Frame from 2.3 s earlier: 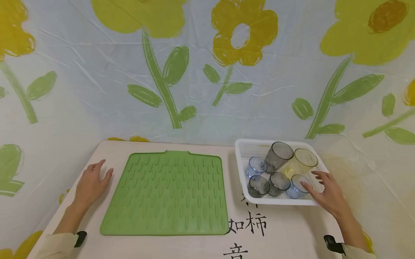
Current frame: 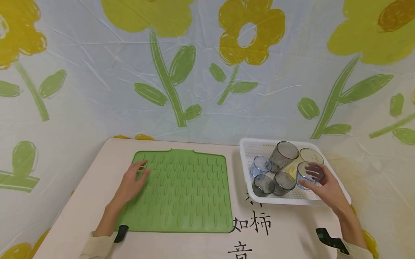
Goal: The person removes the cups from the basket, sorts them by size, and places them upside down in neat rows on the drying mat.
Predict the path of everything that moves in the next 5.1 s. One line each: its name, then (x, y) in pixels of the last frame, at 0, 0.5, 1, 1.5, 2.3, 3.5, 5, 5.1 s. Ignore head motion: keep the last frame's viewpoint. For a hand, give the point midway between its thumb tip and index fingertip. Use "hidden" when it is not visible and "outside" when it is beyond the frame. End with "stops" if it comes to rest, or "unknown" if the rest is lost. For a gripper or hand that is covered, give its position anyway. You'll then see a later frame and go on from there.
small blue glass cup: (309, 176) (298, 168) (280, 164) (261, 161) (234, 160) (208, 165) (200, 160) (199, 160)
left hand: (149, 166) (162, 163) (174, 162) (186, 161) (204, 161) (213, 162) (190, 165) (188, 165)
right hand: (307, 173) (295, 166) (277, 162) (257, 160) (231, 159) (210, 168) (199, 157) (198, 156)

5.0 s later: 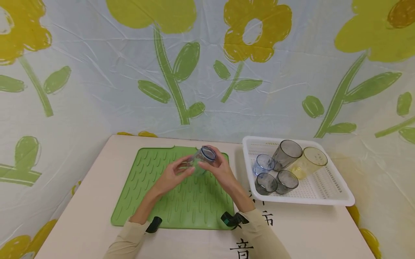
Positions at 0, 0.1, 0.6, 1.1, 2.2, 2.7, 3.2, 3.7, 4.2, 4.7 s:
small blue glass cup: (204, 158) (203, 158) (201, 152) (193, 150) (171, 140) (163, 144) (158, 149) (155, 153) (151, 154) (148, 155)
left hand: (193, 163) (191, 163) (176, 160) (158, 160) (136, 166) stops
right hand: (203, 155) (201, 154) (200, 149) (190, 147) (168, 137) (159, 142) (154, 146) (152, 151) (148, 152) (144, 153)

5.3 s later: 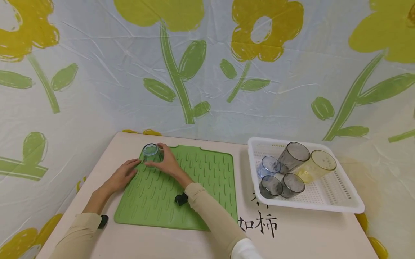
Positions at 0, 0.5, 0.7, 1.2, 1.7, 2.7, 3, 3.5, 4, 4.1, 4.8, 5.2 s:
right hand: (152, 153) (158, 158) (162, 159) (172, 161) (183, 160) (218, 163) (234, 162) (258, 163) (281, 168) (284, 169) (294, 179) (290, 185)

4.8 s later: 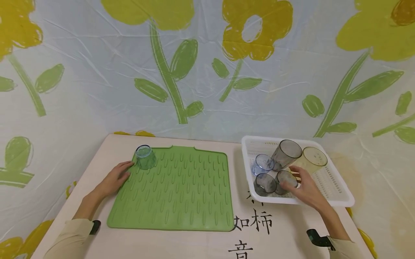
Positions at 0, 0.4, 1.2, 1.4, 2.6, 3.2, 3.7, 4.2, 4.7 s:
small gray glass cup: (285, 183) (285, 181) (292, 178) (294, 175) (273, 162) (250, 160) (233, 160) (216, 162) (206, 167)
left hand: (131, 169) (131, 169) (131, 169) (131, 169) (152, 172) (169, 169) (187, 164) (201, 160) (209, 162)
right hand: (287, 176) (284, 182) (290, 177) (291, 173) (271, 159) (249, 157) (230, 158) (214, 161) (206, 165)

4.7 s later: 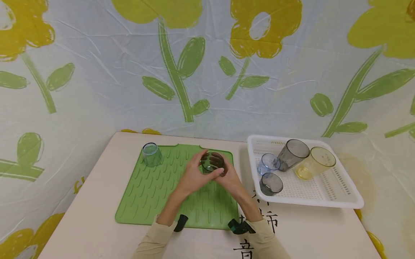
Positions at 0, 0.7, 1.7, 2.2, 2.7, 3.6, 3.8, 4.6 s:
small gray glass cup: (212, 164) (206, 164) (205, 160) (202, 156) (197, 152) (183, 149) (180, 150) (172, 154)
left hand: (215, 160) (210, 159) (198, 164) (192, 164) (174, 166) (146, 169) (143, 169) (142, 172)
right hand: (212, 163) (206, 168) (205, 157) (200, 153) (196, 147) (182, 146) (177, 148) (169, 152)

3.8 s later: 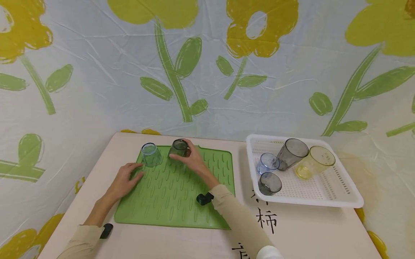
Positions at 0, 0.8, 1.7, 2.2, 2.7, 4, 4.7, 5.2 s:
small gray glass cup: (178, 150) (171, 154) stops
right hand: (176, 148) (168, 152) (177, 156) (184, 157) (197, 156) (255, 163) (270, 174) (268, 184)

